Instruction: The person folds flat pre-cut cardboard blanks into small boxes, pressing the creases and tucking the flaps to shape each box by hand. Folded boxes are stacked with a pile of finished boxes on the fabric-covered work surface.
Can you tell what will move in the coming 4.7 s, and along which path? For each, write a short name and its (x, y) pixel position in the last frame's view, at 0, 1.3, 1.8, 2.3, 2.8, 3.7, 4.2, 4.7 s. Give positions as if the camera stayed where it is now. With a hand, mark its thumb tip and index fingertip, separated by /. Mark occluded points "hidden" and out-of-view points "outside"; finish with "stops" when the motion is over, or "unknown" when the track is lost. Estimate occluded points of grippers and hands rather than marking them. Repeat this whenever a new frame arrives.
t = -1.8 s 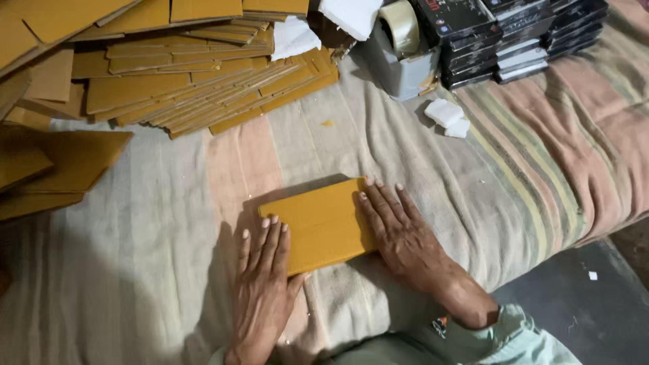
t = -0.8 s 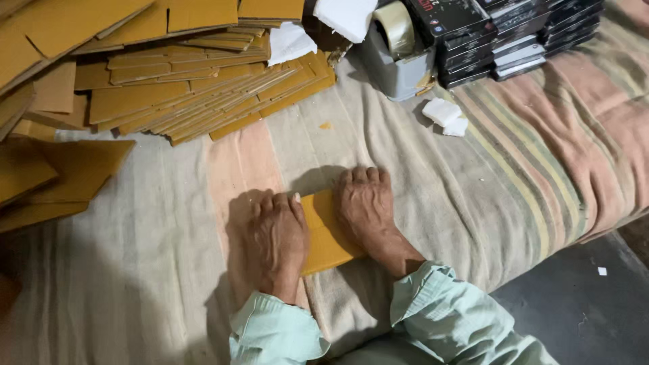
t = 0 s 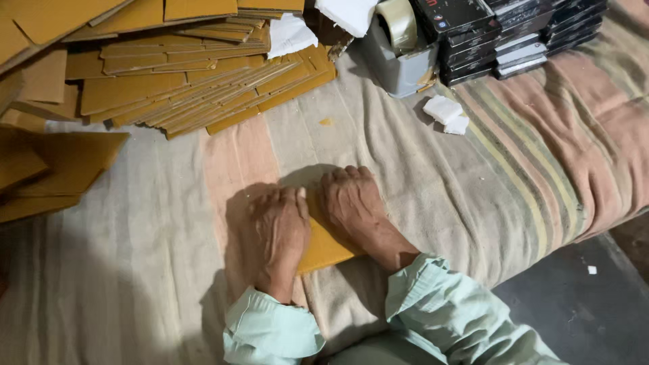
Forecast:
left hand: (302, 192)/(294, 198) (298, 188)/(286, 192) (307, 191)/(299, 198) (296, 188)/(289, 195) (295, 195)/(284, 196) (288, 207)/(273, 188) (284, 209)/(268, 190) (288, 211)/(268, 189)
right hand: (319, 192)/(329, 188) (318, 195)/(331, 192) (317, 199)/(326, 193) (331, 188)/(340, 185) (337, 193)/(349, 174) (339, 188)/(348, 160) (340, 187)/(348, 159) (340, 198)/(348, 163)

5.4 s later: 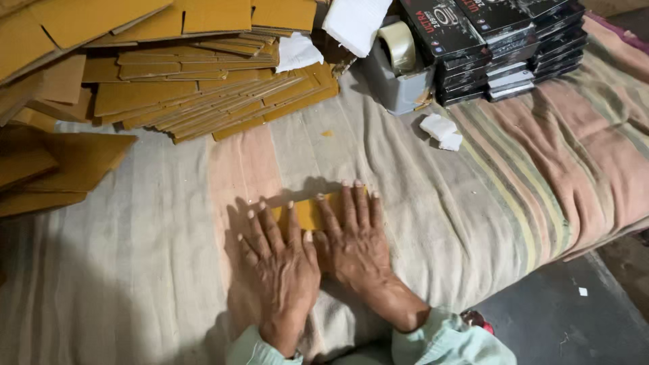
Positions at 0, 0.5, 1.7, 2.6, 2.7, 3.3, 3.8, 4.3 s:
left hand: (308, 234)/(287, 205) (307, 236)/(291, 202) (284, 211)/(277, 201) (297, 203)/(288, 203) (300, 204)/(295, 202) (298, 200)/(287, 204) (301, 208)/(297, 207) (304, 204)/(296, 185)
right hand: (319, 234)/(325, 195) (315, 234)/(316, 196) (329, 210)/(329, 200) (310, 206)/(316, 203) (305, 207)/(313, 202) (316, 202)/(326, 198) (308, 209)/(317, 204) (275, 230)/(270, 209)

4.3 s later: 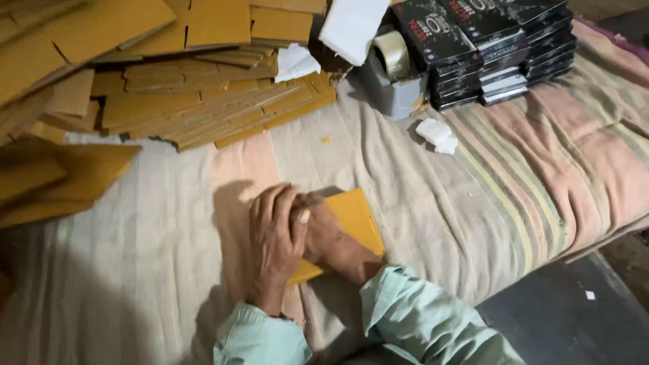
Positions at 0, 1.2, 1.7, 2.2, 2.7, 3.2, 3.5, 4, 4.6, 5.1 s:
small yellow cardboard box: (319, 237) (314, 240) (313, 240) (329, 234) (327, 234) (304, 214) hidden hidden hidden hidden
few flat yellow cardboard blanks: (49, 182) (49, 182) (49, 182) (49, 182) (49, 182) (49, 182) (49, 182) outside (3, 227) (280, 188)
left hand: (304, 208)/(296, 190) (308, 289)/(279, 222) (311, 283)/(284, 223) (287, 261)/(265, 229) (290, 257)/(273, 225) (234, 260)/(235, 227) (228, 239)/(221, 216) (26, 179)/(58, 185) (106, 202)/(119, 206) (295, 229)/(292, 209)
right hand: (276, 234)/(271, 214) (332, 279)/(330, 206) (320, 275)/(322, 208) (277, 255)/(280, 212) (360, 218)/(376, 185) (346, 208)/(344, 189) (219, 285)/(219, 250) (322, 266)/(328, 228) (325, 260)/(332, 223) (372, 212)/(370, 189)

